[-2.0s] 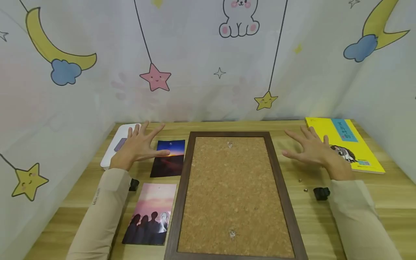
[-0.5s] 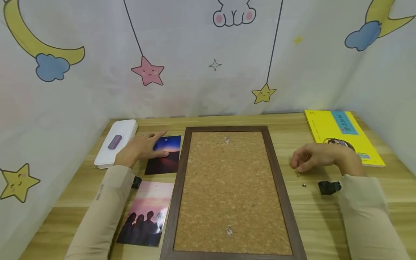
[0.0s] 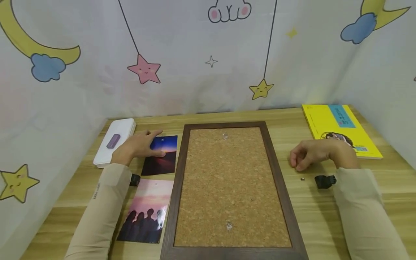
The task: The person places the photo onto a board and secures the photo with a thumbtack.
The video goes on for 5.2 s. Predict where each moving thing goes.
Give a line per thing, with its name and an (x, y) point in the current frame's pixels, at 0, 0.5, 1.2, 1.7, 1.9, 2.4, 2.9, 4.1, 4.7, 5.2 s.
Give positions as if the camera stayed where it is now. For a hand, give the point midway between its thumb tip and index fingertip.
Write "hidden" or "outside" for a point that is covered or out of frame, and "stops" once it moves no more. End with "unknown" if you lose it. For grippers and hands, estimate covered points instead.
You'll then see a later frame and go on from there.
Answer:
dark blue sunset photo: (160, 155) (158, 156) (158, 153) (156, 152) (155, 149) (156, 141) (162, 142) (173, 134) (195, 139) (208, 146)
left hand: (161, 142) (158, 141) (154, 134) (150, 134) (150, 131) (148, 122) (155, 122) (164, 110) (186, 115) (202, 122)
right hand: (291, 168) (291, 168) (290, 163) (288, 157) (287, 153) (279, 144) (265, 135) (242, 129) (237, 126) (234, 124)

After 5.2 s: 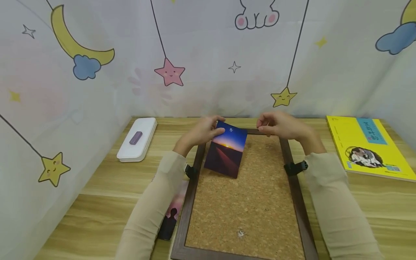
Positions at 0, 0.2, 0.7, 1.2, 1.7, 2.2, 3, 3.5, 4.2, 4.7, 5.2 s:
dark blue sunset photo: (226, 149) (230, 153) (238, 156) (240, 157) stops
left hand: (222, 125) (226, 129) (227, 134) (229, 138) (228, 141) (229, 141) (228, 141) (229, 141) (227, 143) (223, 145) (220, 148)
right hand: (254, 129) (251, 130) (245, 132) (238, 136) (235, 139) (235, 141) (236, 141) (238, 142) (244, 146) (251, 152) (254, 153)

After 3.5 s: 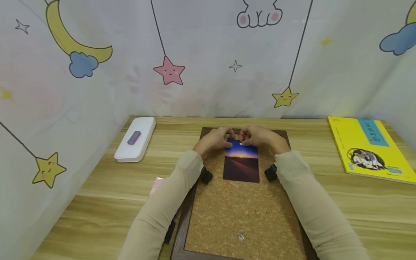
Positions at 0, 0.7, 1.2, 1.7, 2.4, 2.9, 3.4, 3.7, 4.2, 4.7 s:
left hand: (229, 141) (227, 143) (224, 146) (221, 149) (214, 155) (206, 161) (199, 162) (192, 165) (179, 177) (168, 181)
right hand: (238, 143) (244, 147) (252, 153) (255, 154) (264, 160) (271, 168) (276, 173) (288, 174) (303, 185) (316, 194)

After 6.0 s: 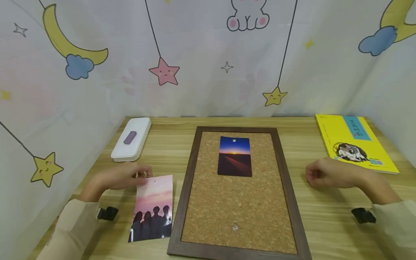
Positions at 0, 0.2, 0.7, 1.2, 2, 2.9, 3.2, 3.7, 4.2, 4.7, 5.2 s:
pink photo with silhouettes: (152, 207) (152, 207) (157, 207) (166, 198) (200, 203) (223, 207) (227, 206) (232, 208) (233, 209) (233, 208) hidden
left hand: (147, 181) (146, 180) (155, 176) (162, 169) (192, 173) (214, 176) (217, 176) stops
right hand: (304, 182) (302, 181) (295, 177) (290, 174) (276, 173) (258, 171) (251, 171) (236, 174) (229, 181) (228, 183) unknown

